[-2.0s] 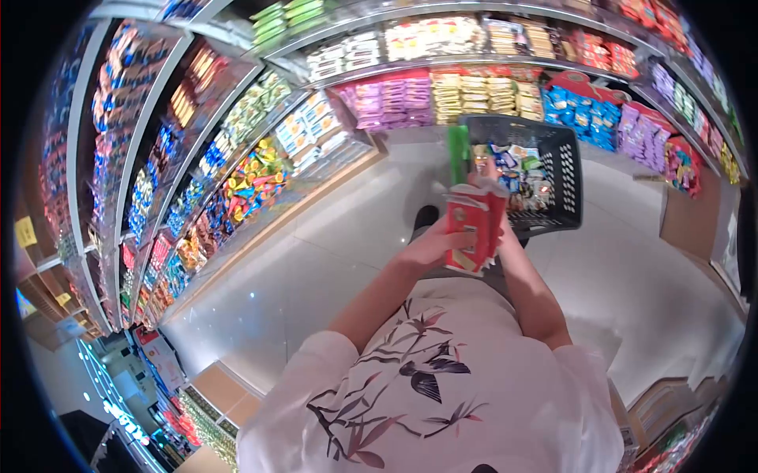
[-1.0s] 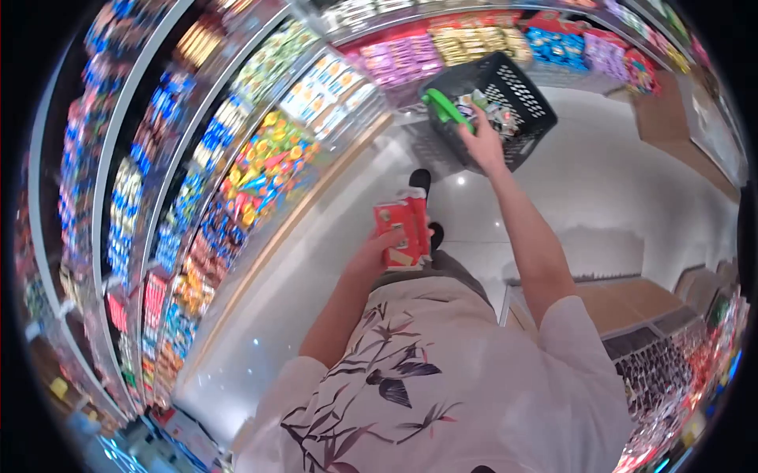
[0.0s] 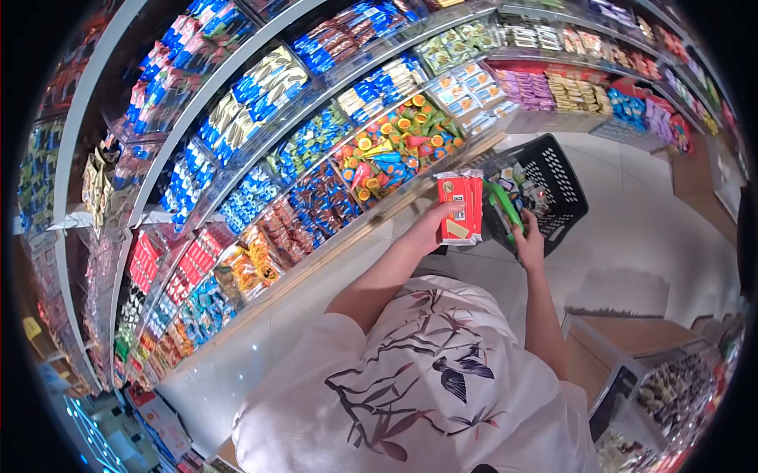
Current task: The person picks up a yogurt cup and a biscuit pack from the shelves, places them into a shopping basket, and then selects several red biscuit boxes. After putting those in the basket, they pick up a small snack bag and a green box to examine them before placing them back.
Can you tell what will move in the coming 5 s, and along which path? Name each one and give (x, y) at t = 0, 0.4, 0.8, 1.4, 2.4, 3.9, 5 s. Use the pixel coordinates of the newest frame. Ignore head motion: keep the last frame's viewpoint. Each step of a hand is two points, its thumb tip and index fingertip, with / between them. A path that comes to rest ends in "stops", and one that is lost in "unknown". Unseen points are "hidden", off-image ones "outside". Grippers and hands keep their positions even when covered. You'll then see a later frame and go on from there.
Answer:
black shopping basket with green handle: (535, 194) (510, 227) (468, 256) (408, 306) (335, 361) (315, 328) (315, 328)
stack of red biscuit packs: (459, 208) (419, 314) (344, 374) (288, 376) (209, 371) (180, 335) (186, 331)
red biscuit pack: hidden hidden hidden hidden hidden (180, 322) (202, 267)
left hand: (462, 204)/(473, 198) (421, 315)/(435, 303) (341, 375)/(355, 365) (281, 377)/(292, 367) (202, 368)/(211, 363) (174, 329)/(180, 326) (181, 327)/(186, 319)
right hand: (516, 225)/(525, 211) (478, 253)/(490, 238) (447, 305)/(456, 287) (394, 364)/(403, 359) (310, 389)/(322, 386) (181, 326)/(184, 323) (206, 277)/(208, 269)

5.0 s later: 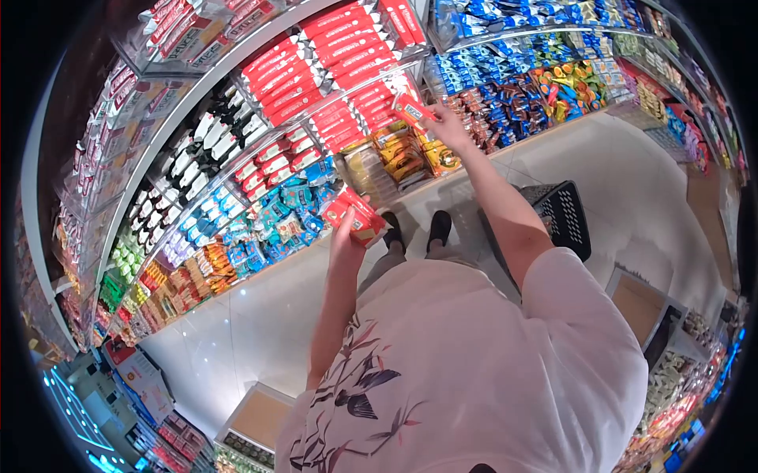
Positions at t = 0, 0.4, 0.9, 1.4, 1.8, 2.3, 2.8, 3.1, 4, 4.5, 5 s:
stack of red biscuit packs: (355, 218) (390, 201) (388, 187) (371, 220) (371, 220) (374, 224) (389, 229) (388, 237) (402, 216) (398, 192) (388, 192)
red biscuit pack: (413, 111) (401, 160) (421, 104) (407, 89) (406, 90) (406, 90) (409, 86) (409, 89) stops
left hand: (350, 208)/(356, 195) (397, 198)/(397, 189) (392, 181)/(395, 173) (371, 212)/(371, 203) (371, 212)/(372, 204) (375, 216)/(374, 208) (393, 223)/(390, 217) (393, 230)/(390, 224) (403, 207)/(402, 207) (398, 182)/(396, 180) (386, 182)/(384, 180)
right hand: (422, 126)/(422, 118) (401, 171)/(388, 153) (419, 109)/(424, 107) (406, 87)/(415, 82) (412, 92)/(420, 85) (412, 100)/(415, 85) (409, 98)/(414, 80) (402, 107)/(413, 92) (418, 133)/(429, 116) (425, 175)/(421, 170) (421, 118)/(420, 114)

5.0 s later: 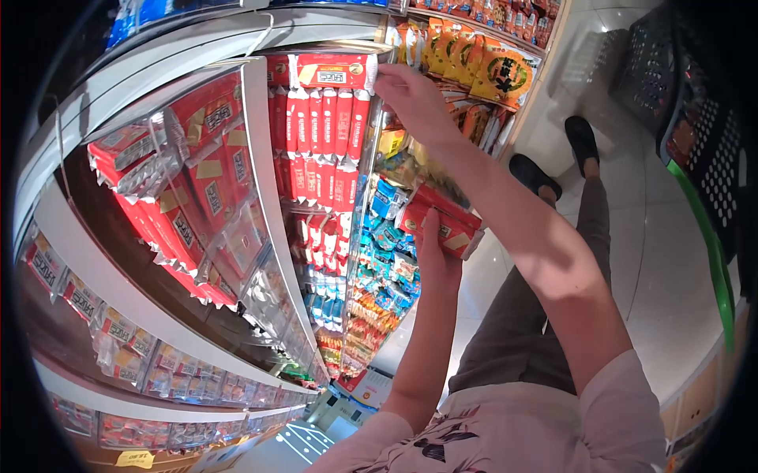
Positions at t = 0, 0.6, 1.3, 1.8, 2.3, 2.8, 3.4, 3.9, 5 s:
stack of red biscuit packs: (442, 221) (452, 227) (452, 203) (422, 241) (415, 248) (297, 315) (204, 351) (89, 203) (102, 215)
red biscuit pack: hidden hidden hidden hidden (408, 234) (406, 198) (199, 294) (117, 137) (82, 190)
left hand: (425, 214)/(429, 202) (437, 221)/(443, 213) (445, 201)/(448, 191) (414, 231)/(423, 217) (396, 239)/(408, 220) (271, 299)/(287, 273) (177, 337)/(164, 322) (113, 218)/(77, 177) (125, 224)/(92, 210)
right hand: (378, 85)/(382, 72) (374, 72)/(381, 76) (465, 194)/(457, 177) (427, 251)/(428, 222) (417, 255)/(418, 216) (406, 218)/(411, 174) (232, 354)/(212, 252) (121, 177)/(135, 120) (94, 187)/(72, 170)

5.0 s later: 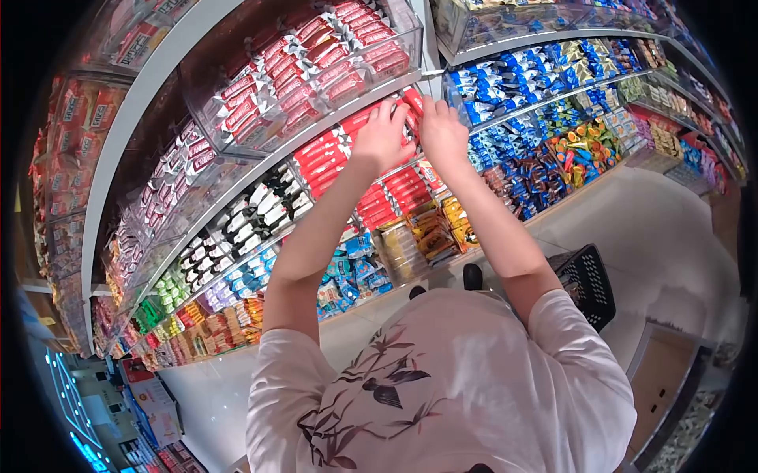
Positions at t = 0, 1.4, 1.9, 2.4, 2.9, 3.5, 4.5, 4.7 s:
stack of red biscuit packs: (405, 121) (455, 133) (455, 134) (442, 132) hidden hidden hidden (442, 119)
red biscuit pack: (415, 103) (468, 168) (449, 114) (433, 104) (419, 96) (417, 99) (422, 107) (425, 108)
left hand: (411, 142)/(404, 110) (411, 132)/(427, 118) (411, 131)/(421, 116) (407, 133)/(419, 116) (405, 138)/(415, 115) (405, 141)/(414, 107) (406, 140)/(416, 106) (407, 135)/(412, 100)
right hand: (426, 121)/(431, 101) (470, 175)/(472, 166) (451, 130)/(459, 118) (437, 118)/(442, 101) (426, 113)/(430, 92) (422, 119)/(431, 95) (436, 138)/(439, 116) (438, 139)/(442, 120)

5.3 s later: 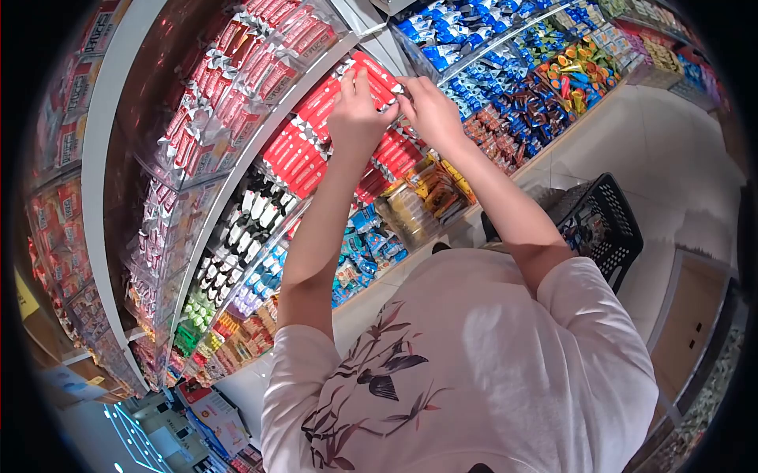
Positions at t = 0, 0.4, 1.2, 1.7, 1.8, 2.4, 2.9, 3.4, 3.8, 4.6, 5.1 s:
red biscuit pack: (377, 71) (377, 70) (370, 65) (365, 63) (365, 61) (420, 106) (401, 116) (416, 110) (421, 123) (455, 84) (396, 80)
left hand: (393, 104)/(363, 72) (390, 102)/(363, 70) (391, 106)/(363, 75) (393, 109)/(363, 76) (394, 109)/(363, 76) (396, 109)/(388, 99) (380, 101)/(376, 108) (378, 95)/(389, 103) (405, 128)/(399, 125) (412, 128)/(396, 92) (392, 110)/(375, 81)
right hand: (402, 99)/(402, 83) (398, 95)/(402, 81) (382, 83)/(394, 77) (380, 83)/(389, 75) (381, 83)/(391, 74) (448, 98)/(438, 100) (413, 151)/(419, 92) (426, 132)/(415, 113) (445, 145)/(422, 102) (443, 96)/(450, 82) (404, 92)/(416, 79)

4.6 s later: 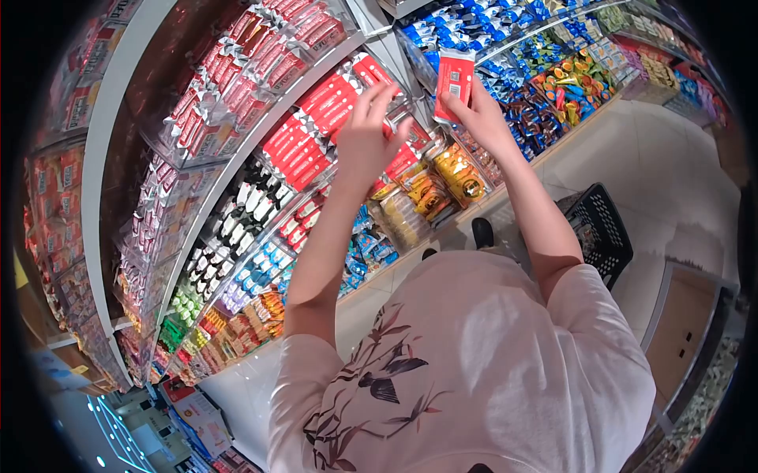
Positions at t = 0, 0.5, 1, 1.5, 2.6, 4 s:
red biscuit pack: (454, 85) (398, 79) (378, 67) (373, 62) (377, 66) (383, 71)
left hand: (411, 124)/(399, 88) (392, 108)/(378, 79) (375, 94)/(357, 79) (371, 92)/(354, 70) (362, 86)/(355, 59) (365, 95)/(371, 81)
right hand: (442, 95)/(449, 84) (405, 91)/(417, 80) (388, 83)/(396, 74) (381, 82)/(390, 55) (381, 108)/(387, 86) (393, 122)/(398, 106)

